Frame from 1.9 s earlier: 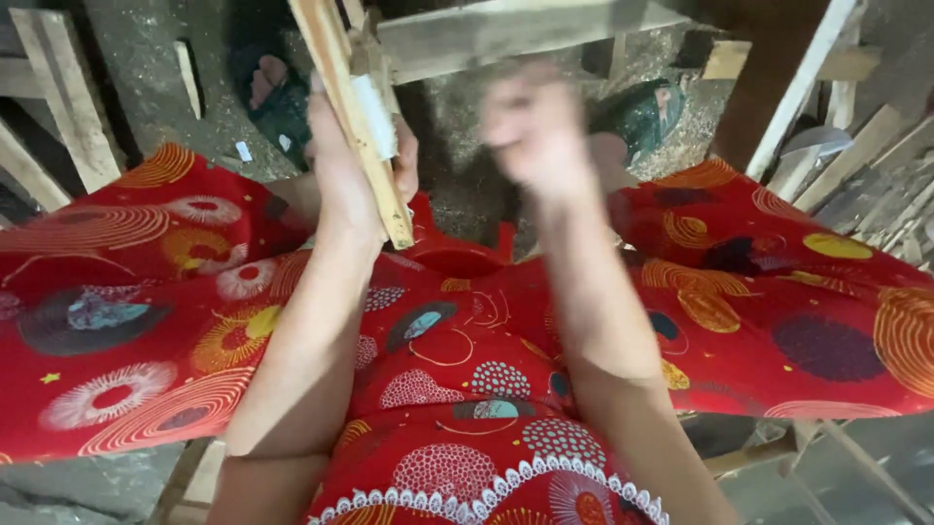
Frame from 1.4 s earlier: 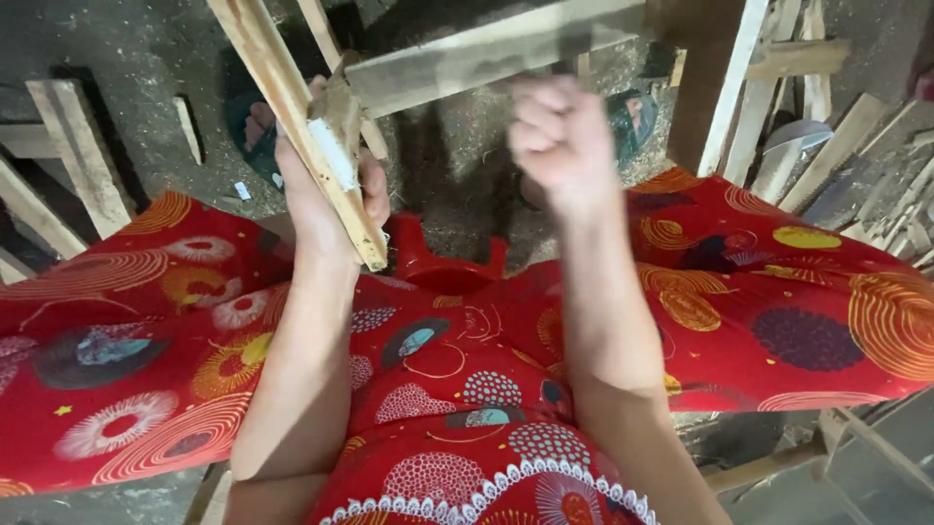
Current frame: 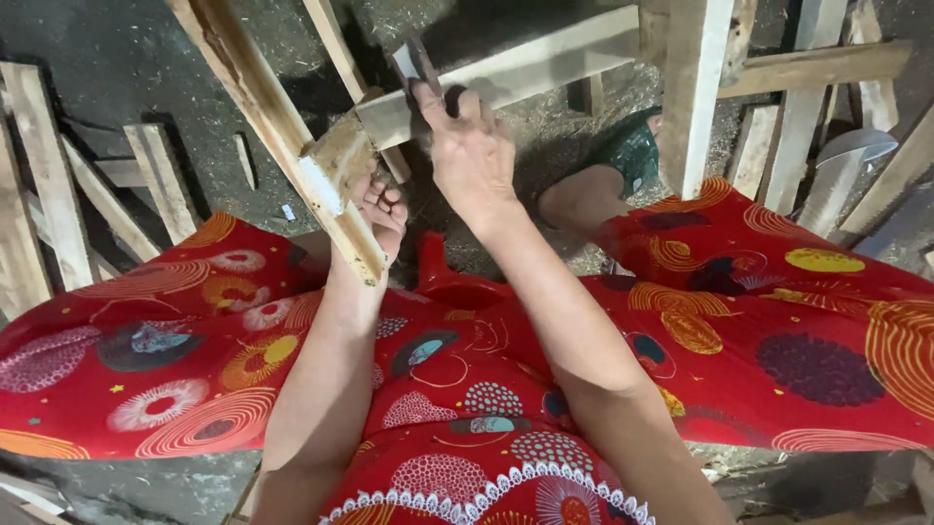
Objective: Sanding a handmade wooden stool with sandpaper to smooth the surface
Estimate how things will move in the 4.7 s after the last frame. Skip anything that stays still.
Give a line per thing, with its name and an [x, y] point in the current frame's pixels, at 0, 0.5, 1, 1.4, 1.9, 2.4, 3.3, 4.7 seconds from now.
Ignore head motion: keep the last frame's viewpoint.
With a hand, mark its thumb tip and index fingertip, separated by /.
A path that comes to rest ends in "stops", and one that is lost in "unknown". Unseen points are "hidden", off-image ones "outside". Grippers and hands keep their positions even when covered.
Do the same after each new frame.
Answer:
wooden stool: [496, 73] [483, 70] [490, 70] [491, 67] [509, 65] [514, 47] [514, 47] [500, 76]
folded sandpaper: [417, 70] [392, 176] [385, 215] [332, 217] [221, 221] [231, 203] [179, 302] [369, 139]
left hand: [354, 173]/[369, 169] [384, 183]/[390, 182] [360, 174]/[371, 169] [317, 186]/[332, 169] [206, 198]/[212, 175] [230, 187]/[236, 164] [201, 268]/[207, 206] [293, 192]/[297, 131]
right hand: [444, 133]/[423, 79] [400, 163]/[397, 143] [375, 145]/[388, 149] [536, 149]/[578, 195] [373, 138]/[382, 143] [403, 96]/[404, 116] [292, 285]/[254, 271] [370, 161]/[383, 174]

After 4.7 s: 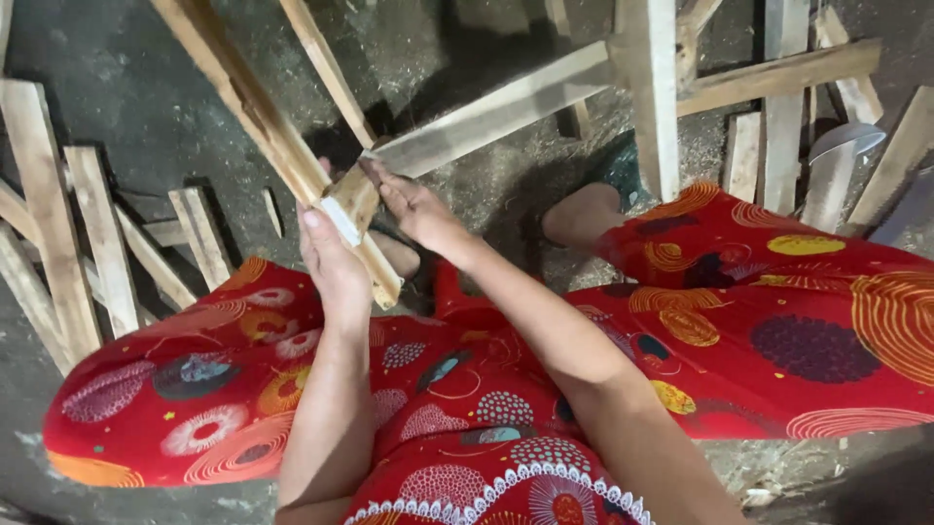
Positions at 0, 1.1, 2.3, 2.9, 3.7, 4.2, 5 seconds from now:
folded sandpaper: [374, 169] [362, 164] [380, 225] [423, 262] [429, 223] [384, 257] [384, 301]
left hand: [307, 217]/[310, 168] [311, 205]/[313, 158] [305, 208]/[308, 154] [289, 217]/[297, 177] [396, 259]/[406, 249] [309, 259]/[337, 247] [350, 242]/[371, 226]
right hand: [376, 188]/[389, 199] [388, 220]/[364, 167] [408, 274]/[373, 223] [453, 300]/[420, 247] [440, 261]/[426, 212] [394, 281]/[385, 269] [424, 305]/[386, 301]

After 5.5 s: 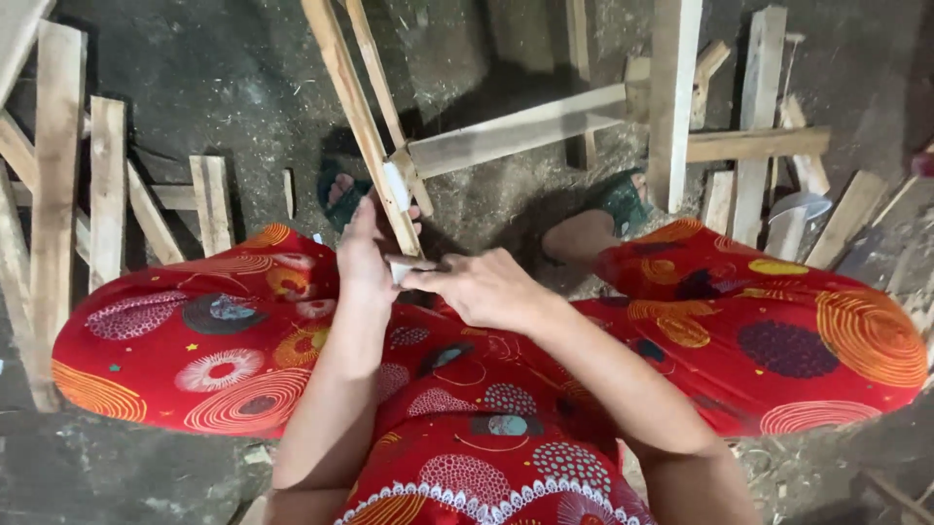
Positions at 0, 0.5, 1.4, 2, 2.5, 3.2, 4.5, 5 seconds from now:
wooden stool: [511, 102] [516, 92] [513, 109] [515, 100] [432, 81] [438, 95] [452, 16] outside
folded sandpaper: [412, 268] [408, 256] [469, 271] [533, 193] [626, 136] [571, 221] [662, 186] [612, 177]
left hand: [358, 202]/[378, 185] [386, 212]/[397, 192] [359, 198]/[390, 182] [418, 208]/[393, 183] [289, 152]/[283, 129] [521, 191]/[534, 189] [622, 150]/[616, 31] [493, 207]/[501, 87]
right hand: [436, 275]/[396, 271] [434, 253]/[395, 258] [493, 279]/[455, 276] [560, 237]/[531, 212] [625, 183]/[608, 150] [598, 220]/[548, 205] [653, 224]/[661, 188] [608, 212]/[614, 173]

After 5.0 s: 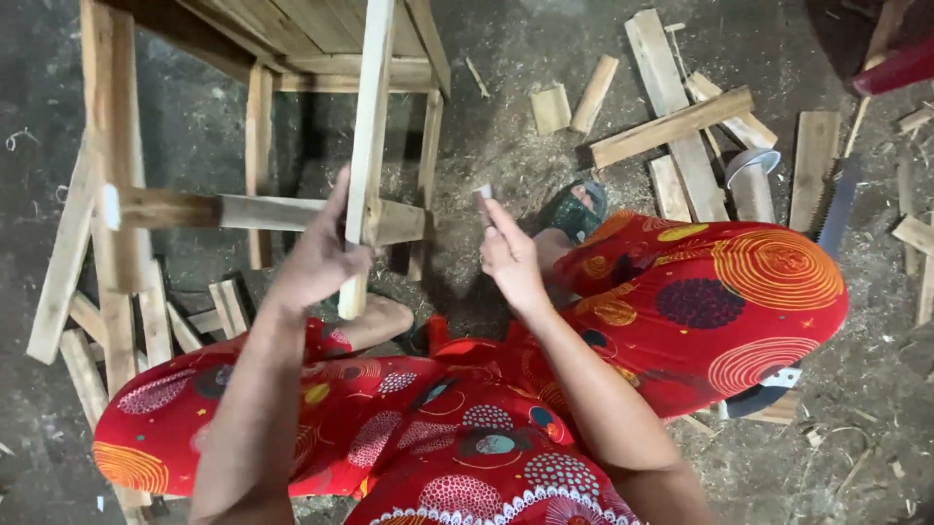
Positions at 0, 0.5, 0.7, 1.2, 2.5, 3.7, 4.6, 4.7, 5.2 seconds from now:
wooden stool: [263, 131] [291, 150] [296, 141] [285, 131] [282, 140] [281, 154] [286, 142] [292, 128] [302, 144]
folded sandpaper: [485, 201] [431, 222] [432, 217] [415, 172] [418, 65] [416, 100] [392, 149] [397, 78] [391, 93]
left hand: [375, 253]/[356, 164] [413, 271]/[390, 203] [412, 272]/[392, 200] [405, 271]/[392, 204] [404, 273]/[391, 210] [405, 279]/[396, 215] [420, 280]/[402, 237] [417, 286]/[396, 235] [384, 272]/[398, 254]
right hand: [492, 230]/[485, 198] [428, 252]/[431, 212] [433, 246]/[430, 211] [427, 202]/[416, 167] [415, 83]/[422, 58] [431, 132]/[402, 104] [413, 157]/[371, 142] [418, 111]/[384, 92] [407, 81]/[434, 74]

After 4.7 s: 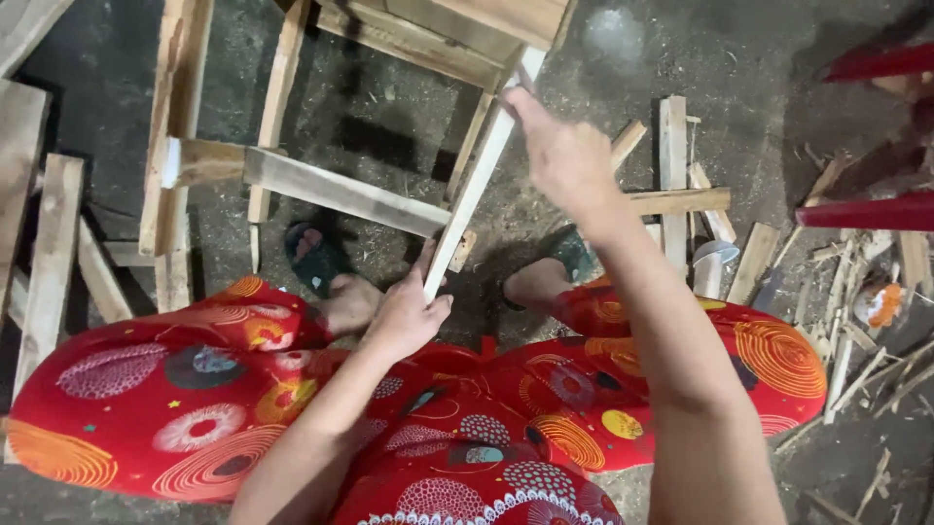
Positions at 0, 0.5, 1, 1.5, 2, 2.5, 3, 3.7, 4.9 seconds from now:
wooden stool: [350, 95] [356, 114] [367, 132] [356, 150] [350, 135] [349, 122] [325, 104] [344, 106] [387, 109]
folded sandpaper: [514, 90] [486, 99] [490, 189] [456, 243] [423, 295] [478, 183] [491, 106] [573, 196] [673, 214]
left hand: [443, 298]/[427, 239] [409, 275]/[420, 258] [396, 276]/[422, 260] [376, 277]/[419, 265] [375, 271]/[417, 263] [378, 270]/[416, 267] [391, 274]/[399, 270] outside [186, 226]/[213, 202]
right hand: [521, 129]/[495, 99] [516, 95]/[537, 96] [491, 187]/[490, 173] [474, 281]/[478, 217] [448, 301]/[434, 295] [470, 211]/[461, 196] [479, 149]/[463, 109] [556, 217]/[587, 176] [646, 245]/[648, 215]

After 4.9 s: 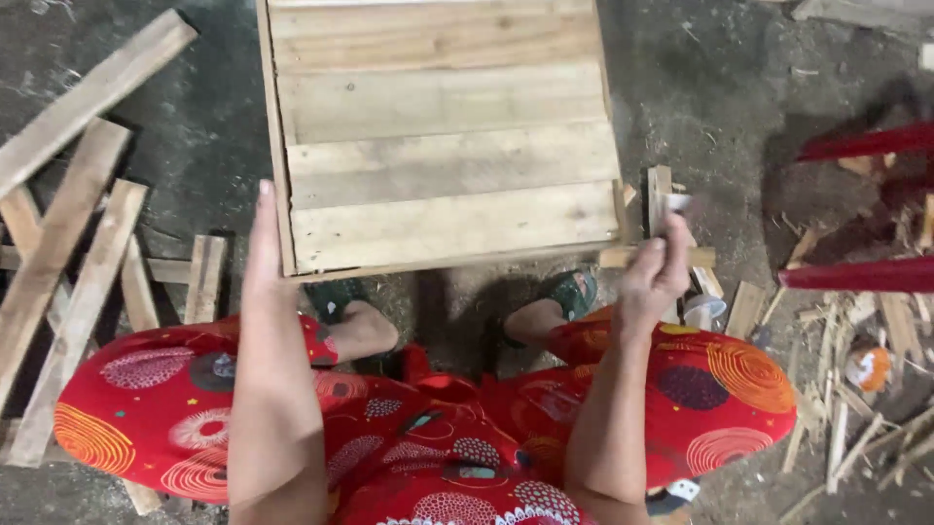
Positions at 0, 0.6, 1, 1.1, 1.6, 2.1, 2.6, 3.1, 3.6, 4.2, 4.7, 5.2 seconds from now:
wooden stool: [445, 117] [444, 113] [451, 133] [442, 133] [456, 124] [458, 99] [478, 122] [469, 106] [468, 103] [497, 111] [471, 118] [468, 118]
folded sandpaper: [680, 209] [617, 224] [518, 237] [616, 230] [609, 226] [669, 137] [571, 224] [570, 226] [551, 234] [573, 246] [619, 129] [548, 116]
left hand: [269, 184]/[288, 175] [313, 208]/[289, 169] [321, 210]/[299, 173] [322, 216]/[307, 173] [332, 211]/[330, 176] [343, 197]/[328, 192] [320, 194]/[303, 168] [315, 209]/[310, 186] [298, 215]/[318, 190] [353, 234]/[380, 217] [347, 228]/[366, 223] [349, 224]/[365, 222]
right hand: [657, 236]/[659, 209] [601, 263]/[614, 221] [525, 272]/[506, 236] [592, 260]/[587, 226] [574, 261]/[575, 223] [671, 156]/[668, 134] [526, 259]/[538, 219] [544, 268]/[546, 235] [532, 268]/[537, 224] [531, 271]/[545, 239] [614, 172]/[613, 142] [558, 160]/[544, 149]

